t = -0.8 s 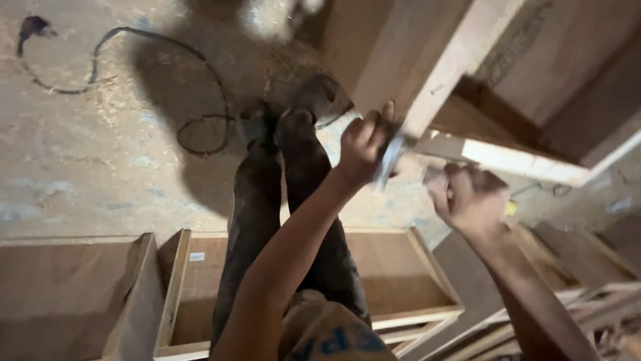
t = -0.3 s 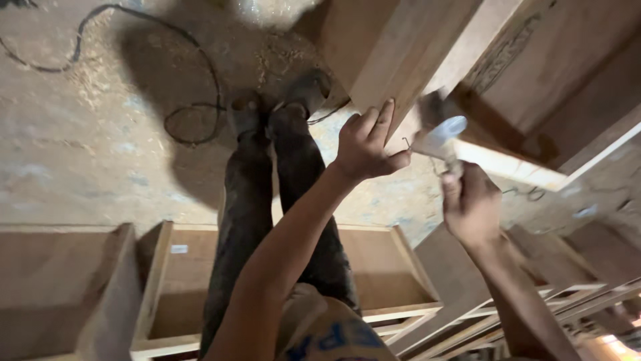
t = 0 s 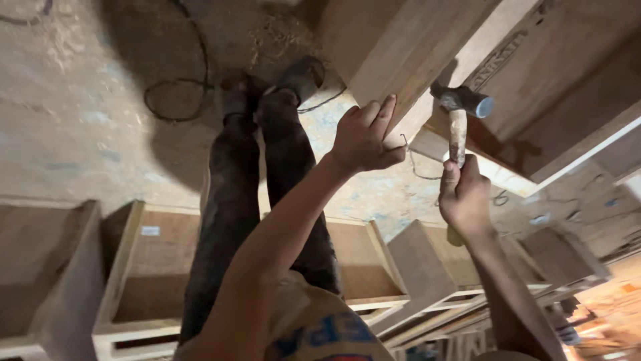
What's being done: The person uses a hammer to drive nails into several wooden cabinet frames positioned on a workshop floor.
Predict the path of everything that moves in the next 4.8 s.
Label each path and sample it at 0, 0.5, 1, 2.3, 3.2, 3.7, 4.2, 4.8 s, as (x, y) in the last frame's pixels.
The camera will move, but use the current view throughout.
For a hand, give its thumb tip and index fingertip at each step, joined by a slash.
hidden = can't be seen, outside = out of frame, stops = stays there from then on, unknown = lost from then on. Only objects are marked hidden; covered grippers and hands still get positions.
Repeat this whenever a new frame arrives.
hammer with wooden handle and yellow grip: (458, 142) (473, 136) (629, 211) (424, 135) (430, 135) (457, 149) (550, 104) (604, 82)
left hand: (405, 149)/(391, 96) (400, 143)/(390, 95) (395, 138)/(384, 91) (381, 131)/(381, 86) (383, 132)/(384, 82) (386, 131)/(388, 82) (399, 130)/(401, 86) (426, 140)/(411, 84)
right hand: (448, 160)/(455, 164) (473, 161)/(496, 163) (606, 155)/(626, 154) (420, 159)/(406, 161) (421, 161)/(412, 166) (422, 171)/(414, 171) (519, 134)/(541, 123) (575, 127)/(593, 87)

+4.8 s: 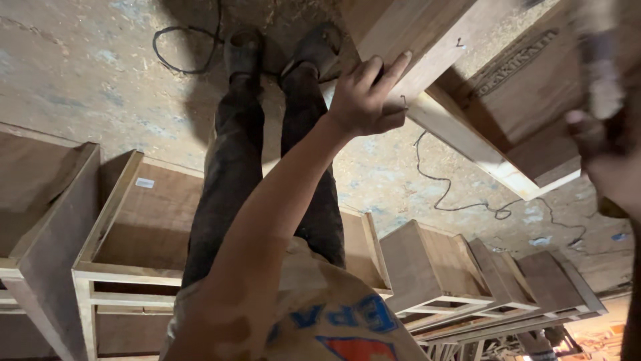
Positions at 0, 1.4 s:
hammer with wooden handle and yellow grip: (602, 78) (476, 133)
left hand: (414, 115)/(406, 55) (397, 108)/(400, 64)
right hand: (565, 123)/(591, 84) (423, 168)/(419, 166)

